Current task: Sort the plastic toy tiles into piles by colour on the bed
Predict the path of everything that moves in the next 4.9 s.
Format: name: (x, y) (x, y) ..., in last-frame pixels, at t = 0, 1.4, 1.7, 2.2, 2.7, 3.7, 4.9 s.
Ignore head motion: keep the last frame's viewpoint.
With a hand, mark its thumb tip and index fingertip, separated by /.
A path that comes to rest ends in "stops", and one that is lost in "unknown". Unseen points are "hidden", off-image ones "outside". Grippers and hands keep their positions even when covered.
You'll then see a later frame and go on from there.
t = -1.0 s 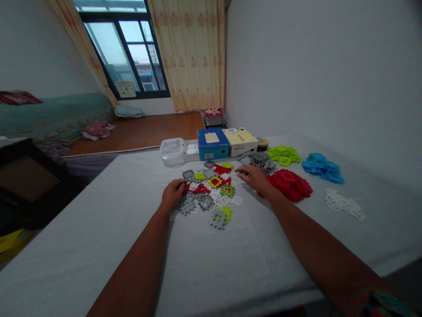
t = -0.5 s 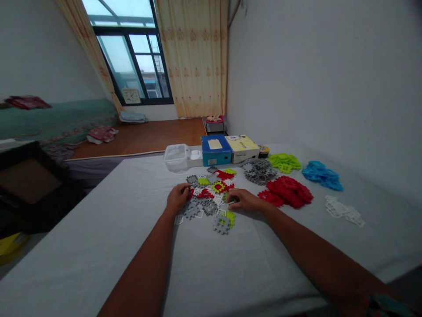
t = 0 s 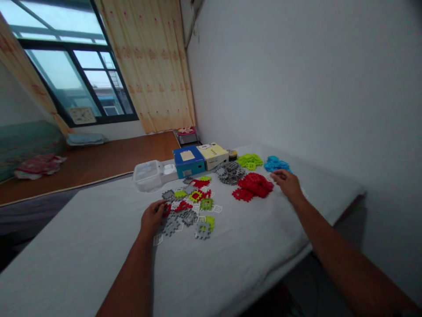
small white square frame tile: (218, 209) (200, 210) (206, 200) (288, 181) hidden hidden hidden
small white square frame tile: hidden hidden hidden hidden hidden (208, 207) (294, 182)
right hand: (269, 175)/(270, 175) (201, 215)/(196, 211) (206, 201)/(205, 201) (285, 180)/(286, 180) (226, 200)/(222, 198) (209, 211)/(207, 209) (296, 180)/(296, 180)

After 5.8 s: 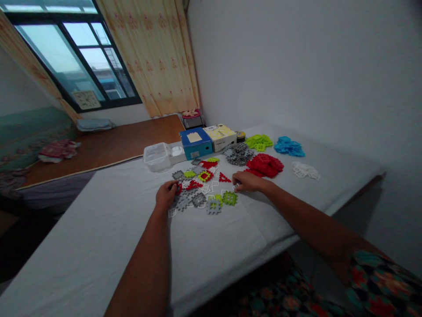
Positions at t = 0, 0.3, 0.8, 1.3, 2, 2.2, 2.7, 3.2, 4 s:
small white square frame tile: (235, 186) (262, 167) hidden hidden hidden hidden hidden hidden hidden
small white square frame tile: hidden hidden hidden (223, 186) (221, 181) (233, 173) (305, 157) hidden hidden
right hand: (236, 192)/(234, 187) (264, 167)/(267, 168) (269, 162)/(267, 162) (233, 202)/(221, 187) (222, 186)/(221, 186) (232, 176)/(232, 176) (297, 155)/(296, 155) (215, 175)/(208, 172) (220, 183)/(216, 180)

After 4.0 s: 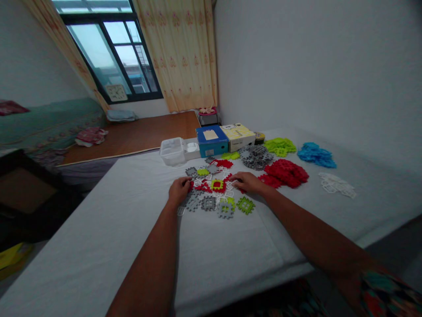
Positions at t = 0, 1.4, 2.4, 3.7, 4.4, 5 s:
lime green square frame tile: (218, 185) (218, 185) (221, 183) (282, 141) hidden hidden
small white square frame tile: (232, 184) (330, 167) hidden hidden hidden hidden
small white square frame tile: hidden hidden hidden hidden (228, 185) (275, 160)
right hand: (234, 185)/(229, 181) (325, 164)/(330, 164) (222, 188)/(223, 183) (271, 143)/(271, 143) (229, 185)/(228, 178) (269, 163)/(271, 160)

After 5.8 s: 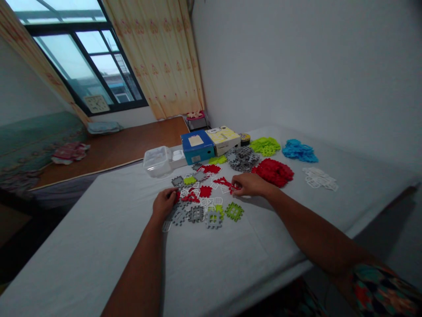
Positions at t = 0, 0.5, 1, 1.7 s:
red triangle tile: (234, 188) (269, 161) hidden hidden
red triangle tile: (222, 181) (222, 181) (219, 182) (265, 161)
right hand: (235, 191)/(235, 185) (266, 160)/(271, 159) (221, 186)/(218, 182) (271, 161)/(265, 155)

